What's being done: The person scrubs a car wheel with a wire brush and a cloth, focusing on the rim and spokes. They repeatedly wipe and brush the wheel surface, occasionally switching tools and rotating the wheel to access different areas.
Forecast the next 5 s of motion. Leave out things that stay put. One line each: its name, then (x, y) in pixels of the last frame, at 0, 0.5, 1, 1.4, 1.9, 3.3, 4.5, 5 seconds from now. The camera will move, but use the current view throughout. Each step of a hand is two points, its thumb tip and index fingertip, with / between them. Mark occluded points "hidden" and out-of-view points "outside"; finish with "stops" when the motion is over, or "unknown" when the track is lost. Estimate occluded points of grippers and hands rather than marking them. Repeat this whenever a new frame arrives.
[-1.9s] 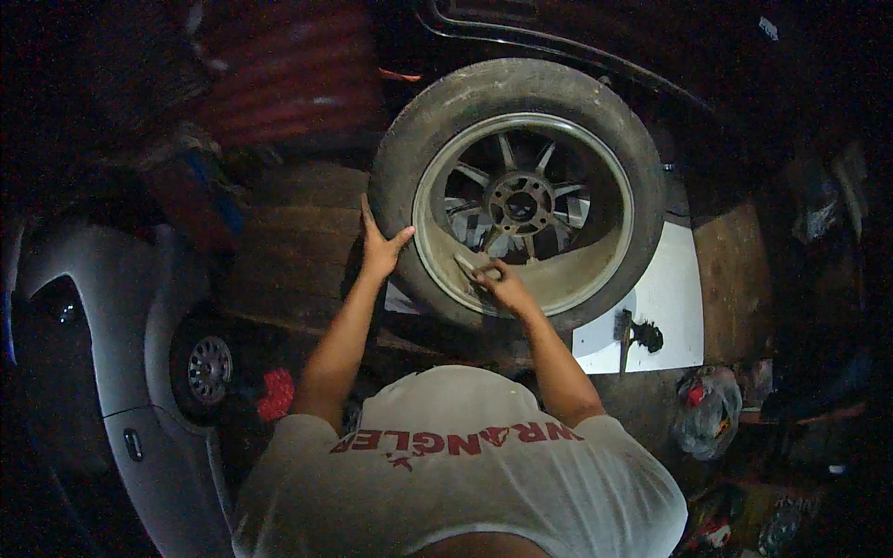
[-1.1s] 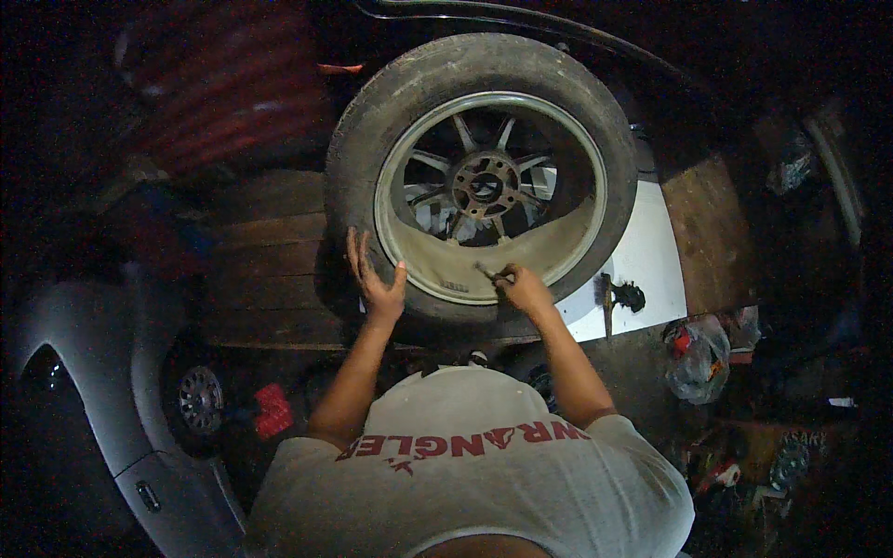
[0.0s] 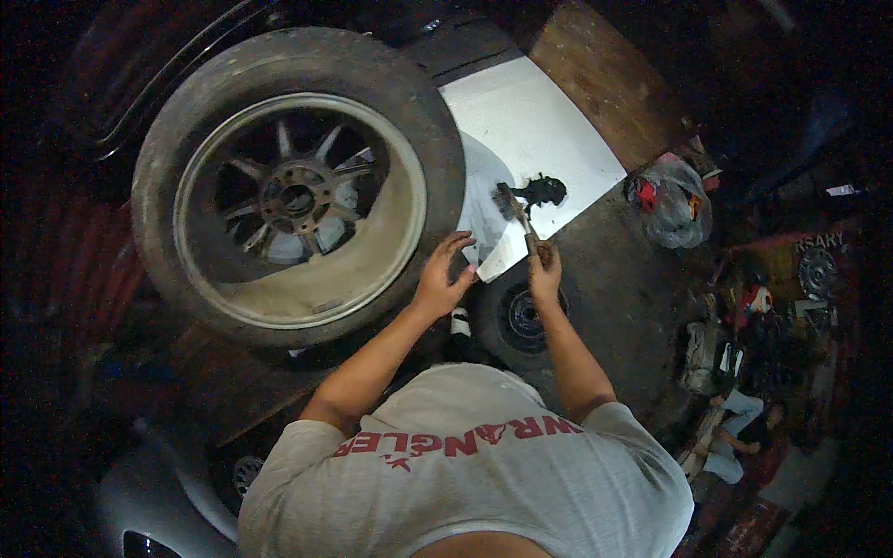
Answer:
wooden-handled metal scraper: (530, 234) (529, 216) (527, 201) stops
dark green cloth: (544, 191) (544, 191) (544, 191) (535, 197) (555, 181) (353, 262) (363, 254) (393, 187)
left hand: (471, 269)/(469, 240) (487, 239)/(477, 219) (485, 231)/(476, 209) (482, 225)/(469, 206) (480, 220)/(470, 199) (274, 312)/(241, 310) (278, 292)/(223, 301) (276, 294)/(222, 301)
right hand: (530, 252)/(537, 244) (529, 238)/(535, 224) (530, 220)/(544, 206) (522, 212)/(539, 190) (551, 192)/(563, 179) (373, 249)/(348, 233) (378, 263)/(371, 255) (406, 203)/(404, 195)

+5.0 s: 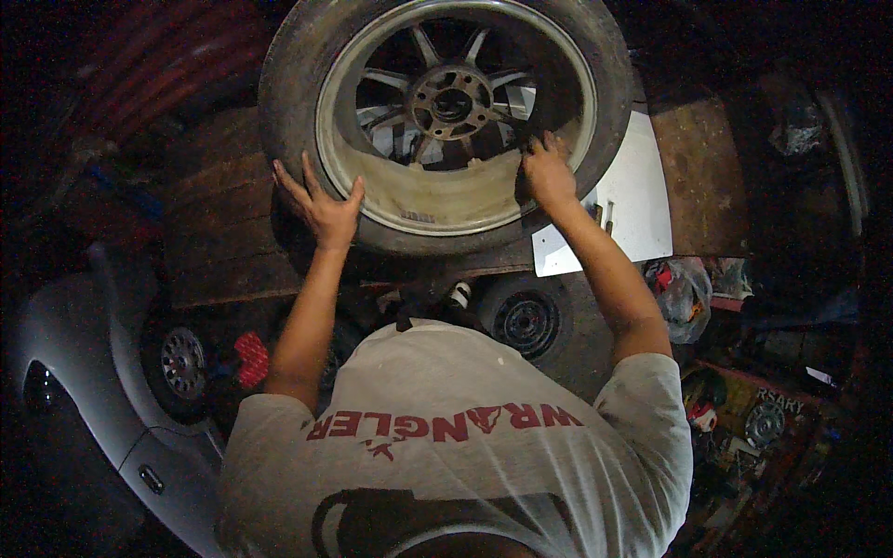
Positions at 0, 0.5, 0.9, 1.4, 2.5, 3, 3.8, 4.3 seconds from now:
dark green cloth: (534, 151) (440, 205) (536, 151) (476, 190) (477, 187) (472, 190) (482, 184) (445, 185)
right hand: (527, 170)/(527, 162) (448, 222)/(444, 211) (531, 170)/(529, 161) (477, 211)/(472, 193) (474, 200)/(475, 188) (470, 209)/(466, 188) (477, 176)/(473, 162) (439, 190)/(448, 181)

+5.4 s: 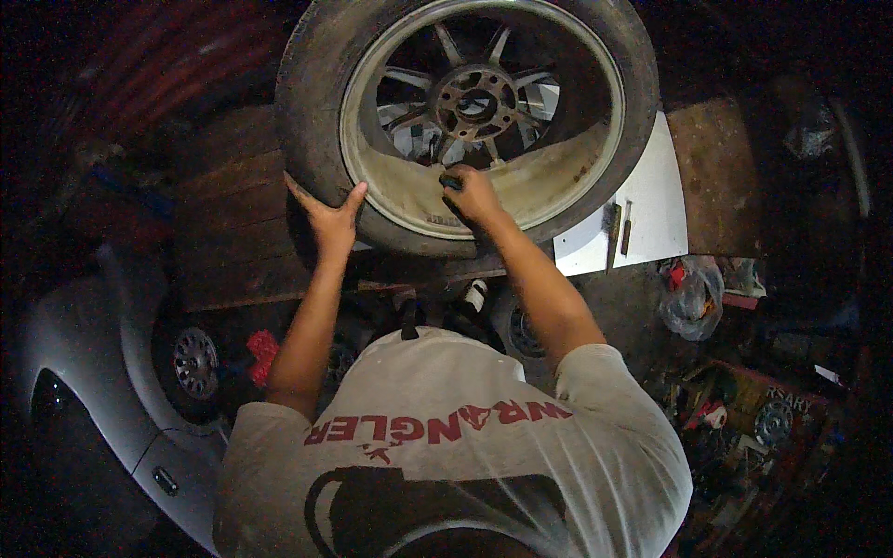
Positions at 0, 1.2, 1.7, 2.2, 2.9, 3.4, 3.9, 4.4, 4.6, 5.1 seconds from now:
dark green cloth: (451, 183) (475, 216) (472, 194) (476, 186) (419, 168) (435, 164) (476, 190) (441, 208) (459, 203) (448, 203)
right hand: (446, 191)/(448, 177) (476, 222)/(476, 209) (474, 204)/(473, 191) (476, 192)/(478, 184) (417, 176)/(417, 162) (435, 173)/(435, 161) (470, 196)/(470, 186) (442, 217)/(434, 199) (453, 212)/(454, 199) (445, 209)/(440, 197)

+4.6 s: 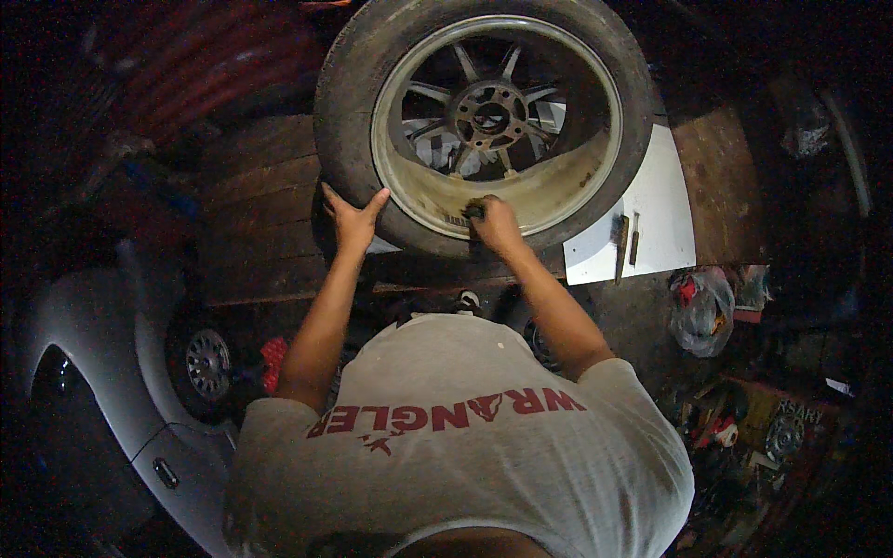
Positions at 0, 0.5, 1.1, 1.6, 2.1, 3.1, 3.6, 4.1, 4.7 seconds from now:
dark green cloth: (474, 211) (464, 210) (467, 207) (447, 211) (423, 189) (431, 196) (424, 189) (418, 153) (413, 155)
right hand: (468, 219)/(469, 207) (461, 215)/(457, 205) (463, 210)/(459, 200) (451, 225)/(444, 201) (429, 206)/(425, 182) (432, 214)/(429, 177) (420, 198)/(426, 177) (413, 163)/(422, 153) (404, 161)/(415, 145)

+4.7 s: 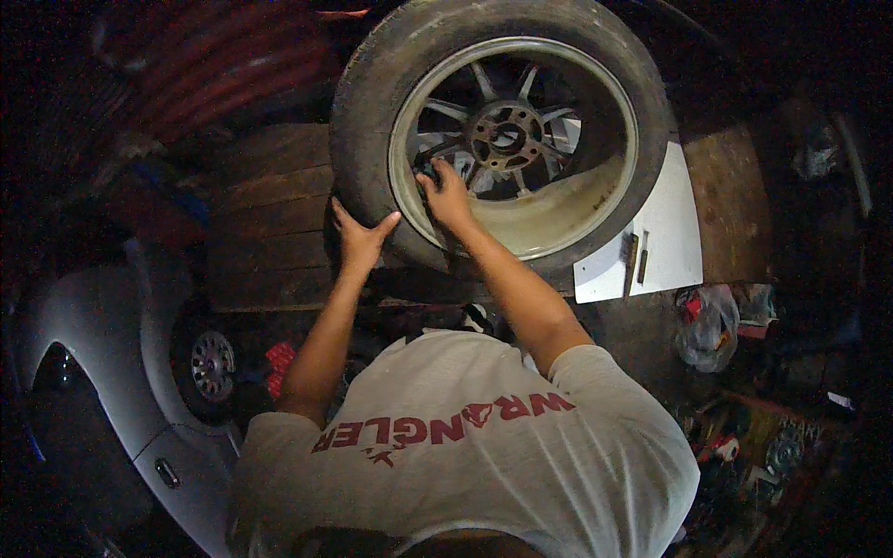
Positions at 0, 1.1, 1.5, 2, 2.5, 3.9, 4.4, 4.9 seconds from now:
dark green cloth: (428, 172) (482, 212) (432, 171) (434, 209) (448, 219) (413, 200) (427, 226) (476, 83)
left hand: (397, 217)/(332, 197) (381, 209)/(340, 193) (378, 209)/(342, 193) (379, 212)/(342, 194) (380, 210)/(342, 191) (344, 204)/(346, 192) stops
right hand: (420, 178)/(431, 161) (477, 224)/(484, 205) (420, 169)/(439, 158) (433, 218)/(440, 194) (448, 228)/(446, 202) (428, 217)/(408, 180) (436, 239)/(421, 208) (463, 83)/(480, 66)

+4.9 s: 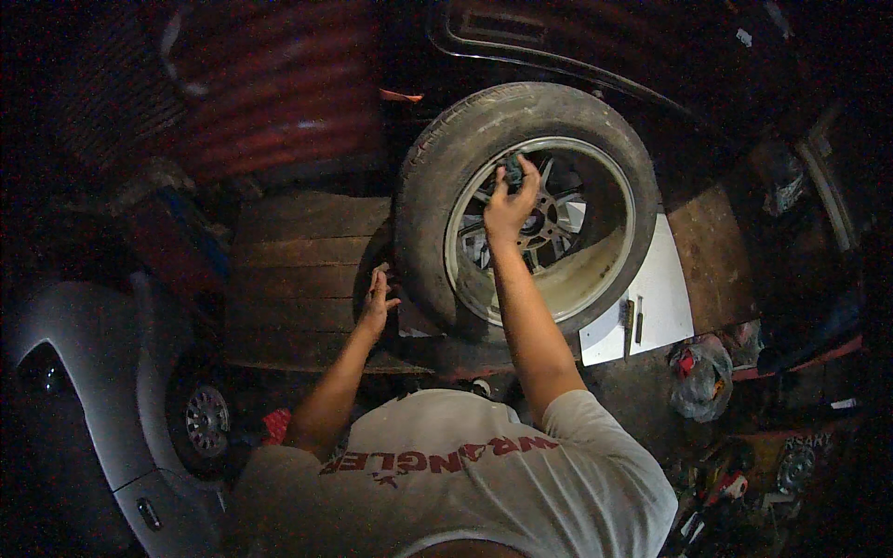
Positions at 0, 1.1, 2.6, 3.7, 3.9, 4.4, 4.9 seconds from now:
dark green cloth: (512, 173) (521, 212) (522, 211) (513, 220) (495, 223) (509, 205) (556, 186)
left hand: (378, 273)/(381, 263) (445, 253)/(384, 222) (449, 251)/(388, 220) unknown
right hand: (501, 173)/(516, 159) (513, 231)/(516, 213) (518, 228)/(523, 203) (515, 232)/(511, 210) (497, 242)/(487, 223) (500, 224)/(501, 213) (536, 181)/(545, 177)

